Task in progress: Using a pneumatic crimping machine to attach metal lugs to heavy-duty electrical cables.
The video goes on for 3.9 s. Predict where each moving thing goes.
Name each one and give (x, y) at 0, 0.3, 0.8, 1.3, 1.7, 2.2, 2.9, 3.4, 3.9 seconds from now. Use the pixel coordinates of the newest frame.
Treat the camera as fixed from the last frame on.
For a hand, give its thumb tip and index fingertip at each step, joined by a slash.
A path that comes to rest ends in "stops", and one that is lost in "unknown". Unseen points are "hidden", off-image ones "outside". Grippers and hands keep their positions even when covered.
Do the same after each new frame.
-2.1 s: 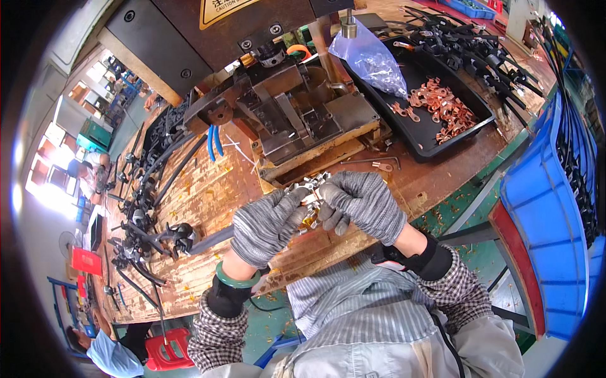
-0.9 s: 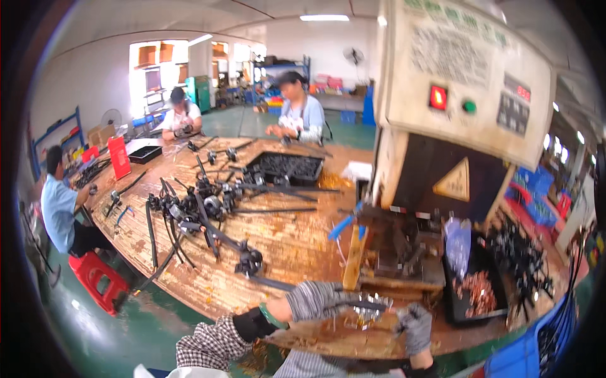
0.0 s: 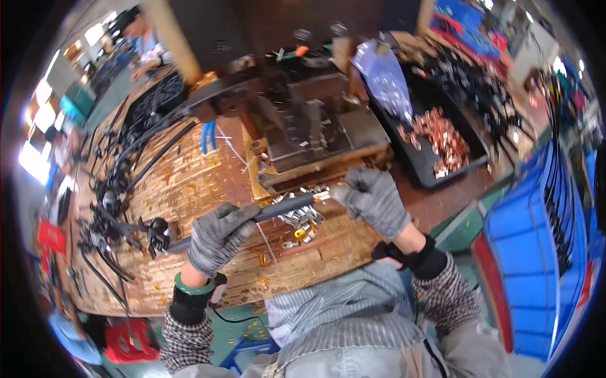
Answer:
black cable assembly with clamp and copper lug: (223, 227) (235, 189) (242, 156) (239, 154) (234, 164) (228, 230) (228, 257) (229, 262) (244, 254)
left hand: (254, 229)/(256, 208) (255, 194)/(261, 176) (243, 166)/(252, 150) (240, 164)/(250, 149) (240, 169)/(250, 154) (271, 229)/(276, 206) (345, 231)/(341, 216) (351, 250)/(341, 241) (207, 255)/(185, 217)
right hand: (336, 189)/(350, 201) (347, 159)/(350, 169) (336, 128)/(332, 141) (366, 123)/(362, 137) (425, 167)/(416, 180) (363, 187)/(360, 203) (371, 212)/(372, 225) (378, 232)/(378, 239) (385, 222)/(381, 218)

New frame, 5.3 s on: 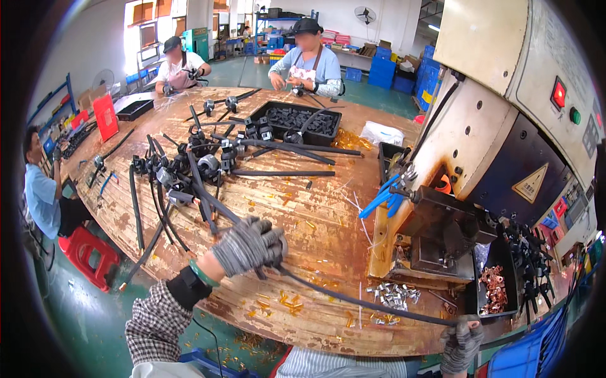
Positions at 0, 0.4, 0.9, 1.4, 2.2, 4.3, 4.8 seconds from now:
black cable assembly with clamp and copper lug: (322, 290) (338, 284) (400, 307) (499, 372) hidden hidden hidden
thick black cable assembly with copper and silver lugs: hidden hidden hidden hidden hidden (529, 220) (569, 221)
black cable assembly with round metal clamp and copper lug: hidden hidden hidden hidden hidden (528, 218) (570, 213)
left hand: (269, 254)/(278, 247) (280, 245)/(289, 238) (318, 302)/(333, 288) (467, 344)/(487, 339) (367, 342)/(397, 328) (277, 323)/(295, 305) (323, 323)/(338, 303)
right hand: (458, 326)/(458, 323) (484, 326)/(482, 323) (499, 334)/(501, 299) (488, 356)/(491, 334) unknown

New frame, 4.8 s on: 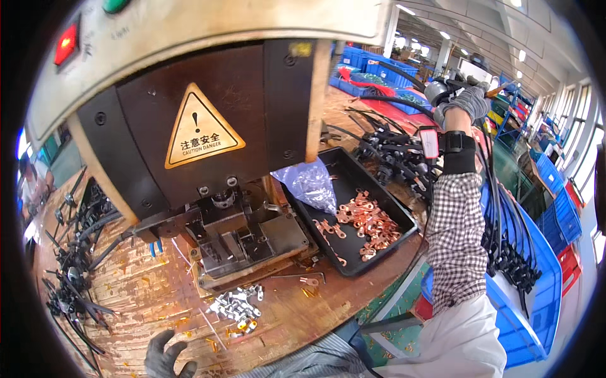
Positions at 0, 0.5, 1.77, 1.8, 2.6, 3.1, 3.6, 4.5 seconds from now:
thick black cable assembly with copper and silver lugs: (428, 99) (554, 241) hidden (70, 318) (191, 340) (165, 333) (166, 335) (183, 331)
black cable assembly with round metal clamp and copper lug: (424, 90) (512, 202) hidden hidden (178, 354) (147, 346) (148, 345) (165, 332)
left hand: (190, 361)/(182, 342) (433, 289)/(439, 282) unknown

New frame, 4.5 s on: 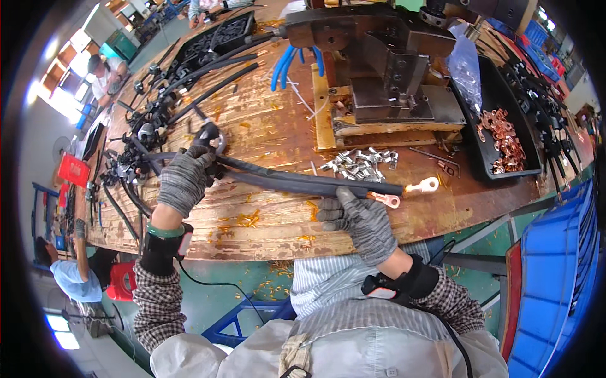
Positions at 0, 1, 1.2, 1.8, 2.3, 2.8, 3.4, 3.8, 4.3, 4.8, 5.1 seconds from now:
thick black cable assembly with copper and silver lugs: (279, 185) (282, 122) (282, 122) (282, 133) (285, 127) (281, 149) (286, 143) (309, 125) (312, 88) (307, 88) (306, 86)
black cable assembly with round metal clamp and copper lug: (270, 173) (232, 227) (252, 204) (307, 201) stops
left hand: (212, 161)/(214, 150) (168, 193)/(180, 185) (186, 184)/(194, 176) (246, 178)/(238, 149) (334, 135)/(330, 125) (369, 152)/(377, 130) (372, 150)/(376, 135) (334, 136)/(337, 116) (325, 93)/(319, 94) (320, 87)/(316, 86) (324, 88)/(316, 92)
right hand: (341, 191)/(328, 193) (376, 133)/(359, 142) (382, 132)/(364, 137) (362, 161)/(342, 160) (412, 167)/(386, 160) (421, 145)/(409, 161) (422, 143)/(414, 155) (423, 122)/(418, 137) (415, 90)/(410, 103) (426, 84)/(422, 103) (466, 98)/(456, 115)

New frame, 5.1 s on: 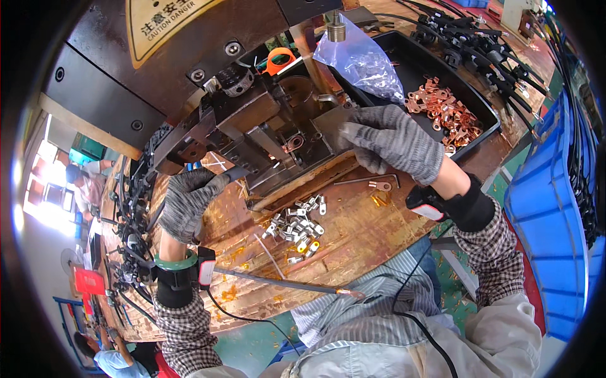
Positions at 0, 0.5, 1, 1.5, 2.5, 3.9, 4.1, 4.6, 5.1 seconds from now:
thick black cable assembly with copper and silver lugs: (210, 186) (210, 222) (219, 254) (224, 250) (376, 325) (481, 255) (487, 262) (469, 283) (440, 283)
left hand: (223, 182)/(223, 184) (228, 219)/(227, 218) (263, 242)/(258, 237) (206, 248)/(212, 216) (300, 288)/(291, 266) (311, 267)/(313, 247) (300, 284)/(302, 258) (254, 259)/(270, 244) (263, 252)/(256, 239)
right hand: (345, 123)/(347, 143) (353, 213)/(341, 205) (320, 213)/(319, 214) (325, 220)/(332, 216) (373, 317)/(358, 288) (569, 195)/(529, 233) (570, 187)/(531, 227) (553, 208)/(515, 246) (516, 209)/(482, 251)

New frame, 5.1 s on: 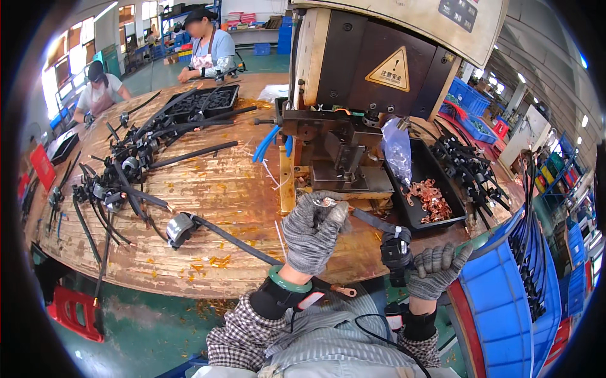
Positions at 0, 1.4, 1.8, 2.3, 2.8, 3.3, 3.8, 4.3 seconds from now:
thick black cable assembly with copper and silver lugs: (431, 263) (591, 236) (533, 253) (518, 236) hidden hidden hidden hidden
black cable assembly with round metal clamp and copper lug: (237, 243) hidden hidden hidden (289, 236) (283, 218) (299, 214) (298, 214)
left hand: (341, 207)/(337, 199) (301, 270)/(313, 258) (302, 279)/(316, 268) (274, 266)/(286, 252) (335, 249)/(340, 235) (331, 245)/(335, 231) (343, 231)/(341, 222) (345, 222)/(340, 225)
right hand: (471, 246)/(448, 268) (582, 245)/(584, 244) (525, 259)/(525, 273) (513, 246)/(515, 252) (505, 307)/(503, 293) (363, 236)/(360, 227) (376, 214)/(371, 221) (369, 211)/(365, 224)

